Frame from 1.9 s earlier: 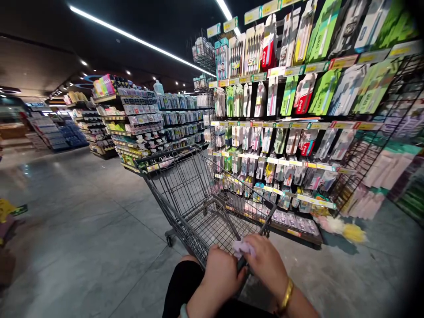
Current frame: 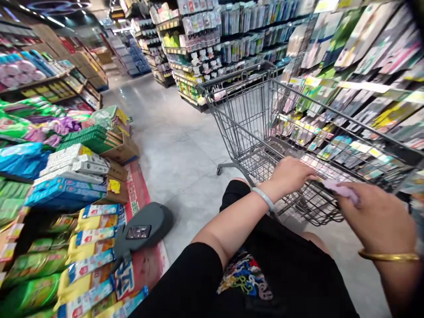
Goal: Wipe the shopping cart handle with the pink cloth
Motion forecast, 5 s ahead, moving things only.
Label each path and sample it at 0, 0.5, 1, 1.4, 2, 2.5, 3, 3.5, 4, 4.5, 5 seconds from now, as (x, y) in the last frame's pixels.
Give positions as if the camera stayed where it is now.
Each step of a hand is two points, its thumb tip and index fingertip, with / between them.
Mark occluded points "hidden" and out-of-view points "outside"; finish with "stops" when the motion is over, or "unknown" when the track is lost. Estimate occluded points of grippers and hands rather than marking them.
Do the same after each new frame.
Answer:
pink cloth: (343, 192) (327, 192) (314, 192) (322, 201) (308, 190) (342, 213) (353, 211) (360, 196) (360, 210) (356, 228) (372, 235)
gray wire shopping cart: (285, 150) (274, 150) (276, 144) (277, 140) (277, 139) (283, 143) (289, 149) (292, 148) (301, 152) (314, 162) (323, 172)
left hand: (319, 179)/(313, 177) (334, 195)/(331, 177) (320, 178)/(312, 177) (300, 166)/(297, 166) (300, 166)/(293, 167) (296, 166)/(287, 169) (294, 175)/(282, 174) (293, 171)/(281, 170) (289, 174)/(276, 174) (278, 169)/(270, 176) (288, 171)/(294, 170)

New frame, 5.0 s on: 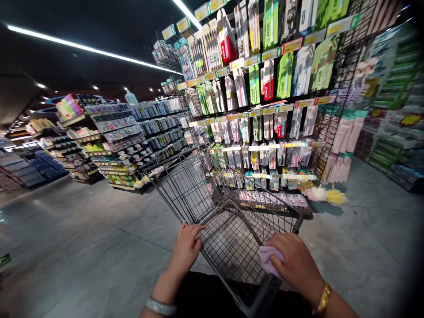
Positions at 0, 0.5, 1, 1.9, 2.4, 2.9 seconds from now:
pink cloth: (270, 260) (270, 257) (263, 281) (233, 310) (236, 305) hidden
gray wire shopping cart: (224, 225) (220, 223) (215, 229) (203, 240) (200, 240) (199, 239)
left hand: (203, 239)/(209, 234) (241, 295)/(251, 278) outside/(237, 310) (198, 314)/outside (181, 316)/outside (175, 310)/outside
right hand: (276, 250)/(270, 248) (272, 249)/(265, 246) (266, 271)/(257, 268) (226, 307)/(224, 302) (223, 308)/(225, 315) unknown

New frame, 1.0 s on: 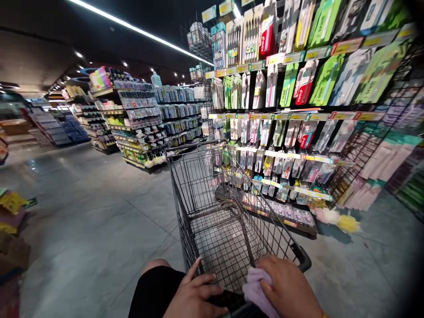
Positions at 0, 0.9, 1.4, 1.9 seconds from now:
pink cloth: (258, 290) (223, 308) (226, 304) hidden
gray wire shopping cart: (219, 225) (205, 232) stops
left hand: (217, 314)/(228, 310) (190, 302)/outside (174, 298)/outside (169, 291)/(165, 312)
right hand: (264, 281)/(254, 275) (217, 303)/(214, 297) (213, 302)/(213, 309) unknown

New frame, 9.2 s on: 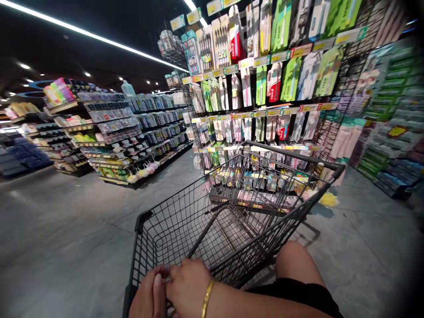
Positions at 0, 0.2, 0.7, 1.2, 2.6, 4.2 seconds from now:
pink cloth: hidden (193, 281) (211, 259) (226, 246) (241, 228) hidden
gray wire shopping cart: (229, 225) (230, 224) (230, 222) (231, 220) (223, 223) (230, 214)
left hand: (157, 277)/(163, 269) (178, 272)/(180, 270) (172, 262)/(169, 279) (186, 251)/(183, 263) (215, 223)/(209, 240) (272, 219)/(255, 227)
right hand: (169, 316)/(170, 288) (194, 291)/(193, 278) (209, 265)/(208, 257) (225, 250)/(223, 243) (246, 232)/(241, 226) unknown

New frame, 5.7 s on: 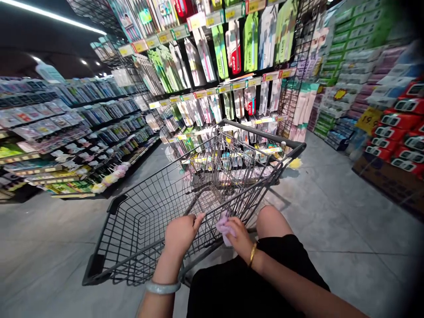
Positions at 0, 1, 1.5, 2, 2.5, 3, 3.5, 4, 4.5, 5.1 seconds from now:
pink cloth: (225, 228) (194, 257) (196, 249) (190, 250) (183, 249) (182, 256) (179, 257) (170, 262) (150, 266) (151, 271)
gray wire shopping cart: (195, 203) (208, 200) (213, 198) (212, 197) (208, 194) (210, 199) (210, 202) (205, 204) stops
left hand: (204, 214)/(194, 230) (193, 254)/(185, 240) (197, 257)/(197, 242) (190, 256)/(191, 245) (184, 260)/(183, 250) (181, 261)/(179, 251) (179, 266)/(176, 255) (168, 266)/(162, 257) (148, 273)/(138, 269) (144, 276)/(135, 272)
right hand: (229, 231)/(223, 225) (203, 240)/(195, 233) (191, 231)/(199, 229) (192, 229)/(199, 228) (192, 229)/(200, 229) (193, 229)/(202, 229) (195, 230)/(204, 228) (166, 239)/(180, 234) (151, 254)/(168, 243) (149, 255)/(168, 244)

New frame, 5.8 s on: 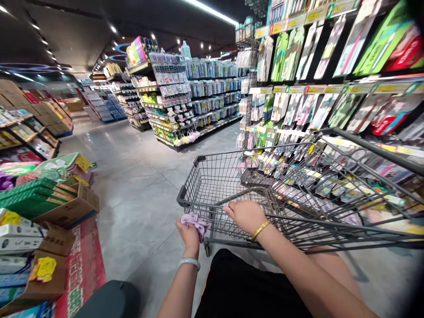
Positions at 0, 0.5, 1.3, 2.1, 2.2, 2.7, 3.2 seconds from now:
pink cloth: (196, 224) (210, 229) (216, 234) (227, 223) (234, 224) (260, 217) (282, 209)
gray wire shopping cart: (282, 199) (283, 201) (283, 201) (288, 202) (288, 202) (288, 197) (272, 196)
left hand: (189, 222)/(184, 218) (204, 224)/(199, 218) (210, 229)/(207, 224) (216, 215)/(222, 215) (225, 217)/(224, 215) (255, 190)/(256, 190) (260, 196)/(252, 203)
right hand: (225, 207)/(234, 211) (225, 208)/(234, 211) (225, 208)/(235, 211) (235, 242)/(224, 231) (239, 238)/(230, 234) (271, 232)/(257, 225) (285, 222)/(277, 209)

